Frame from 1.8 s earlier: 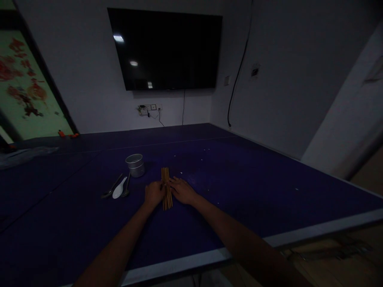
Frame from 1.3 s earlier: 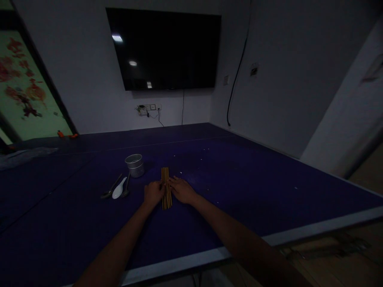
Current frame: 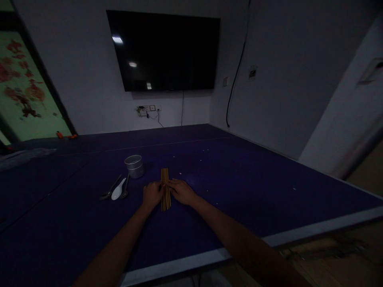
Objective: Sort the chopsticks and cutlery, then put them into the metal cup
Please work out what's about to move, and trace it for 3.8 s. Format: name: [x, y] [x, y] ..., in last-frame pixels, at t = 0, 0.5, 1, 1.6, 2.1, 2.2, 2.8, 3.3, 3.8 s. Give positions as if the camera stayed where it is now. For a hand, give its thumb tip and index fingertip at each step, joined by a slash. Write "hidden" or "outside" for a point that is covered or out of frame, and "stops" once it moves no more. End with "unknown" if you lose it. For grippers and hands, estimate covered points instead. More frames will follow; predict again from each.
metal spoon: [126, 187] [126, 187] [126, 187] [126, 187] [126, 179] [125, 180] [134, 166] [165, 177] [165, 179]
left hand: [165, 185]/[164, 187] [162, 184]/[163, 183] [159, 182]/[158, 185] [126, 184]/[122, 185] [125, 185]/[124, 186] [125, 185]/[125, 186] [141, 171]/[144, 174] [167, 179]/[169, 184] [167, 180]/[168, 185]

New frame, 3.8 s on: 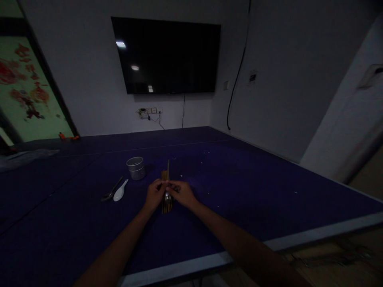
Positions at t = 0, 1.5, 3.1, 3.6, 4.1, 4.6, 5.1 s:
metal spoon: [168, 182] [177, 189] [174, 194] stops
white soup spoon: [120, 191] [120, 191] [120, 191] [120, 191] [120, 191] [125, 184] [123, 182]
left hand: [168, 182]/[169, 187] [168, 187]/[167, 184] [171, 188]/[173, 185] [171, 187]/[172, 185] [169, 186]/[170, 186] [123, 187]/[119, 186] [121, 186]/[118, 187]
right hand: [165, 189]/[164, 185] [176, 190]/[175, 188] [173, 189]/[169, 191] unknown

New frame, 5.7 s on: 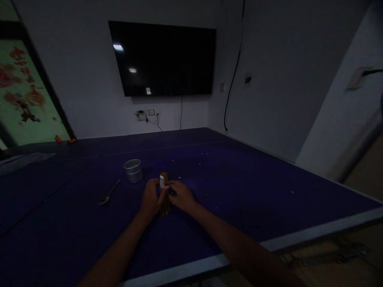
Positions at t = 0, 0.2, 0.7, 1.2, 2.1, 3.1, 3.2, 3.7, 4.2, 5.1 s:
white soup spoon: [162, 183] [166, 184] [180, 184] [179, 189] stops
metal spoon: [109, 195] [109, 195] [109, 195] [109, 195] [109, 195] [113, 186] [112, 186] [103, 180] [174, 174] [190, 170]
left hand: [165, 186]/[161, 182] [170, 189]/[166, 185] [161, 184]/[161, 181] [162, 186]/[162, 183] [157, 185]/[157, 182] [112, 195]/[108, 196] [111, 195]/[107, 196] [108, 187]/[103, 183] [165, 188]/[169, 179] [165, 186]/[166, 180]
right hand: [167, 194]/[163, 186] [170, 192]/[165, 188] [177, 187]/[177, 189] [179, 191]/[181, 195] [180, 191]/[178, 192] [178, 190]/[179, 193] [178, 191]/[180, 193] [178, 185]/[178, 182] [172, 179]/[167, 182] [189, 167]/[186, 171]

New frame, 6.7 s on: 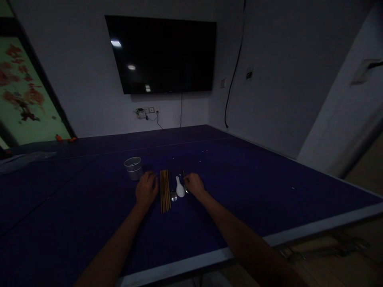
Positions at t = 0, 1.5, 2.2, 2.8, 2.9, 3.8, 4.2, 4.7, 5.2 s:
metal cup: [133, 168] [190, 163] [196, 165] stops
left hand: [157, 180]/[158, 175] [167, 183]/[168, 178] [162, 181]/[160, 189] [162, 181]/[159, 191] [164, 182]/[160, 191] [164, 182]/[161, 190] [163, 183]/[161, 191] [163, 187]/[159, 193] [163, 188]/[160, 195]
right hand: [185, 180]/[183, 183] [185, 171]/[199, 155] [189, 171]/[208, 158] [174, 180]/[180, 184] [172, 181]/[179, 188] [172, 182]/[177, 187] stops

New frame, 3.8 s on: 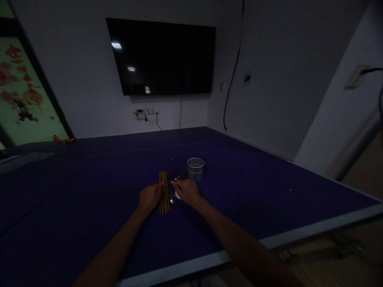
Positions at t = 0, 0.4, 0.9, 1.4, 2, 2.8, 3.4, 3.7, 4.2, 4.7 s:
pair of wooden chopsticks: [161, 193] [161, 193] [161, 193] [161, 193] [161, 193] [158, 193] [158, 194] [158, 193] [157, 192] [172, 188]
left hand: [163, 184]/[160, 192] [162, 185]/[159, 193] [161, 189]/[158, 195] [162, 190]/[158, 197] [161, 191]/[158, 197] [161, 191]/[156, 198] [161, 192]/[156, 197] [160, 192]/[156, 197] [160, 191]/[155, 197] [171, 193]/[167, 196]

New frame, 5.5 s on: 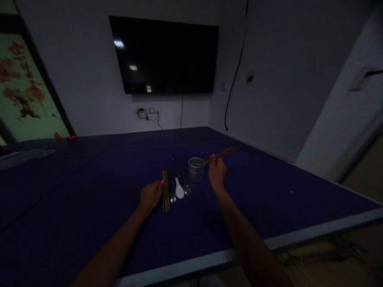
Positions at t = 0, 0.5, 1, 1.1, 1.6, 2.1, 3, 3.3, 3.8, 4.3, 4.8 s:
pair of wooden chopsticks: [218, 157] [209, 157] stops
left hand: [162, 183]/[160, 189] [163, 183]/[161, 191] [164, 184]/[161, 191] [164, 185]/[161, 191] [165, 190]/[160, 197] [165, 192]/[161, 198] [165, 191]/[161, 198] [165, 192]/[161, 198] [165, 192]/[161, 198] [162, 192]/[157, 198] [161, 191]/[155, 196]
right hand: [214, 155]/[209, 158] [203, 160]/[202, 162] unknown

